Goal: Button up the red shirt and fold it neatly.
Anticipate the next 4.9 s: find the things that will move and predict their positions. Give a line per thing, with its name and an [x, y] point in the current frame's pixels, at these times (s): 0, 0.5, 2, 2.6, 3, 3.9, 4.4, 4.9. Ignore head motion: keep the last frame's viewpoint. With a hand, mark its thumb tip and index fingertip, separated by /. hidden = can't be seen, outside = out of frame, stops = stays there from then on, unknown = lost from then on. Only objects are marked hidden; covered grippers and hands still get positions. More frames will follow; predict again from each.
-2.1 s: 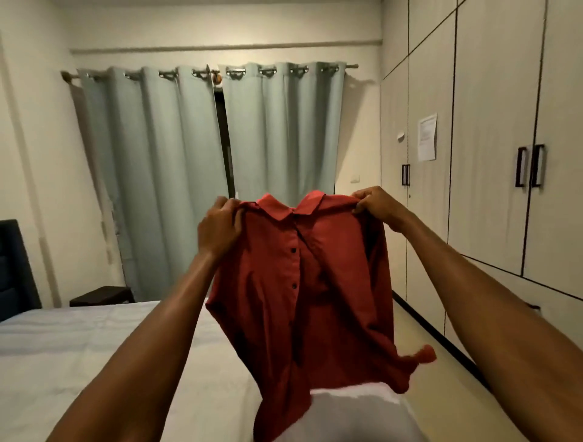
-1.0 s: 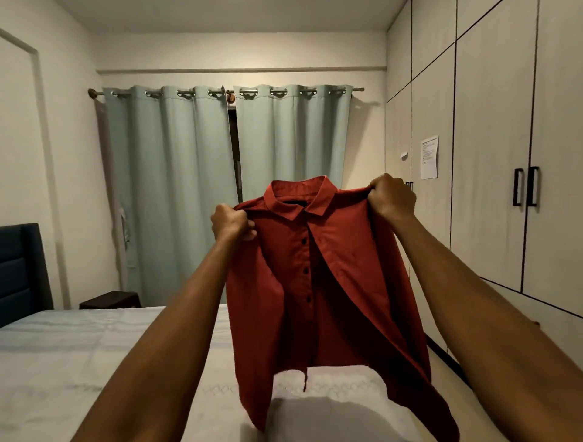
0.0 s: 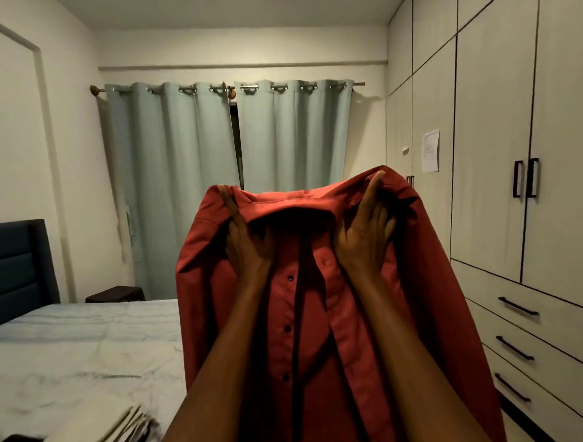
red button-up shirt: [308, 319] [314, 401] [315, 403] [307, 409] [305, 408] [315, 418] [319, 412] [310, 414]
left hand: [265, 217]/[234, 208] [289, 329]/[259, 308] outside/[278, 423] [220, 433]/[220, 439] [183, 432]/[185, 425] outside outside outside
right hand: [335, 210]/[382, 179] [329, 327]/[356, 304] outside outside outside outside [396, 439]/outside outside

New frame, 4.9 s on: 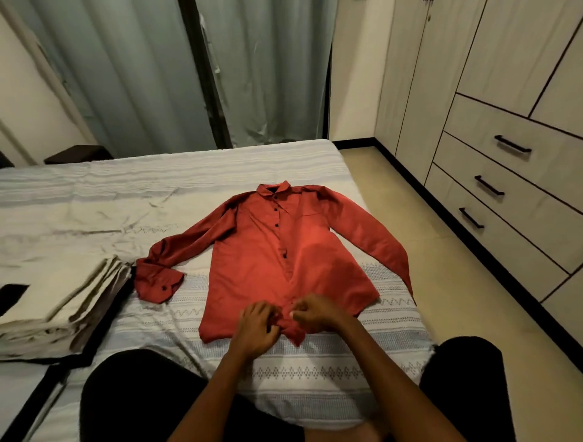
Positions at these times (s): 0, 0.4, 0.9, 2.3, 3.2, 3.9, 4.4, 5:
red button-up shirt: [284, 253] [284, 256] [285, 267] [286, 264] [282, 253] stops
left hand: [276, 328]/[277, 318] [266, 322]/[262, 320] [273, 334]/[265, 328] [276, 227]/[279, 223] [275, 214]/[277, 218] [275, 211]/[278, 213] [279, 208]/[279, 214] [276, 213]/[276, 219]
right hand: [297, 318]/[298, 321] [322, 334]/[320, 322] [319, 317]/[318, 310] [291, 233]/[295, 231] [282, 205]/[282, 207] [282, 209]/[277, 210] [281, 214]/[278, 211] [281, 215]/[279, 212]

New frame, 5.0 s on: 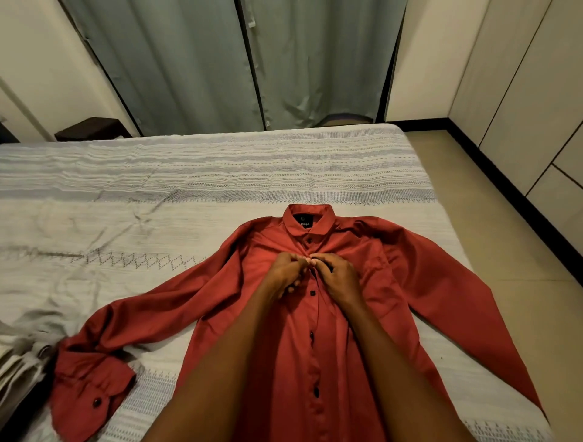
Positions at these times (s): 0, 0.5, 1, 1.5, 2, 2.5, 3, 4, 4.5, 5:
red button-up shirt: [313, 335] [313, 338] [315, 336] [316, 336] [318, 336] [318, 336] [319, 336] [337, 350] [324, 356] [326, 348]
left hand: [306, 258]/[305, 271] [300, 279]/[303, 292] [306, 293]/[309, 305] [302, 287]/[311, 292] [307, 286]/[313, 289] [309, 289]/[312, 283] [307, 292]/[301, 280] [346, 335]/[347, 348] [342, 366]/[360, 375] [320, 338]/[314, 338]
right hand: [315, 262]/[311, 256] [315, 297]/[324, 287] [329, 300]/[334, 291] [320, 287]/[317, 285] [319, 288]/[313, 281] [321, 293]/[317, 284] [321, 289]/[315, 286] [365, 351]/[368, 337] [340, 336]/[348, 348] [338, 333]/[339, 342]

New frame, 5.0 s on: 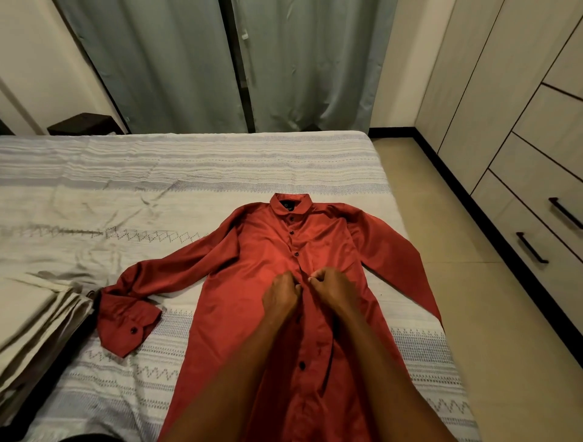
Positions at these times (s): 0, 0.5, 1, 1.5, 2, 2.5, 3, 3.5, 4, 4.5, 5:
red button-up shirt: [302, 290] [298, 290] [299, 289] [299, 288] [298, 289] [298, 289] [299, 299] [299, 304] [302, 304] [298, 302] [298, 301]
left hand: [299, 284]/[294, 285] [294, 279]/[296, 284] [296, 279]/[298, 282] [294, 282]/[297, 281] [294, 284]/[294, 278] [294, 283]/[291, 276] [285, 295]/[287, 295] [290, 315]/[293, 316] [302, 319]/[295, 317] [296, 313]/[300, 319] [295, 314]/[298, 317]
right hand: [311, 278]/[312, 284] [303, 279]/[303, 278] [304, 280]/[303, 279] [303, 283]/[300, 280] [301, 282]/[299, 281] [303, 284]/[299, 280] [299, 311]/[317, 310] [318, 304]/[319, 307] [320, 312]/[319, 315] [305, 318]/[304, 314] [303, 314]/[302, 313]

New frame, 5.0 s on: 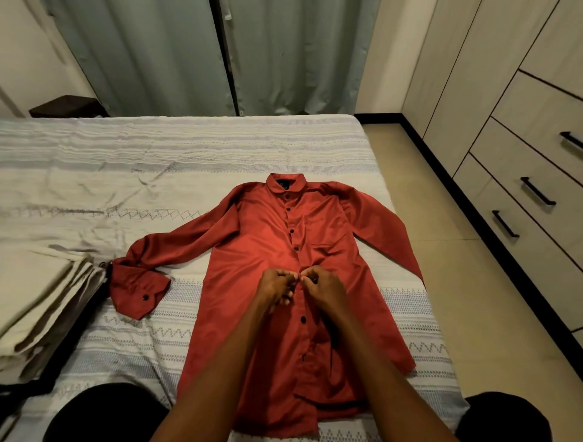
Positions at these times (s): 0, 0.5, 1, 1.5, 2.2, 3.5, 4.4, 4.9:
red button-up shirt: [297, 266] [296, 263] [294, 264] [294, 273] [299, 278] [297, 278] [298, 289] [299, 297]
left hand: [295, 278]/[298, 280] [290, 275]/[289, 269] [289, 275]/[284, 271] [281, 287]/[282, 299] [302, 320]/[302, 326] [297, 315]/[299, 322] [284, 333]/[285, 346] [293, 360]/[296, 371]
right hand: [303, 277]/[301, 277] [297, 281]/[298, 276] [299, 278]/[295, 271] [303, 318]/[307, 313] [319, 310]/[320, 310] [304, 324]/[301, 314] [299, 348]/[329, 335] [323, 359]/[327, 371]

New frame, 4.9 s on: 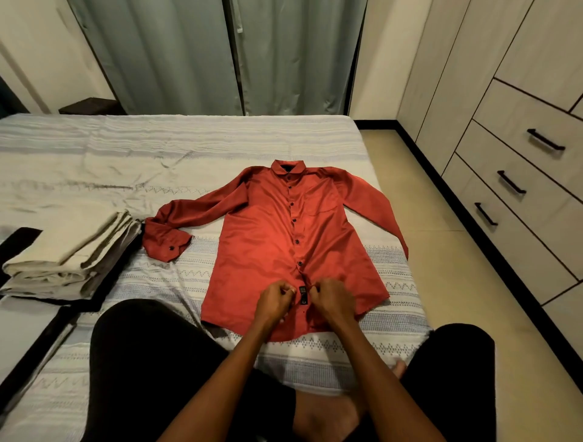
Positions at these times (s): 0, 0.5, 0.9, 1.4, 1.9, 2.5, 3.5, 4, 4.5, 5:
left hand: [291, 289]/[293, 298] [299, 296]/[298, 303] [298, 293]/[304, 298] [300, 296]/[303, 299] [299, 299]/[296, 289] [296, 293]/[293, 284] [210, 296]/[201, 291] [288, 326]/[273, 279] [295, 297]/[288, 278] [277, 227]/[268, 215]
right hand: [315, 287]/[318, 298] [321, 292]/[322, 300] [304, 293]/[309, 295] [307, 295]/[307, 298] [304, 303]/[302, 297] [305, 296]/[301, 289] [390, 288]/[387, 281] [305, 309]/[318, 278] [295, 297]/[299, 275] [300, 225]/[306, 215]

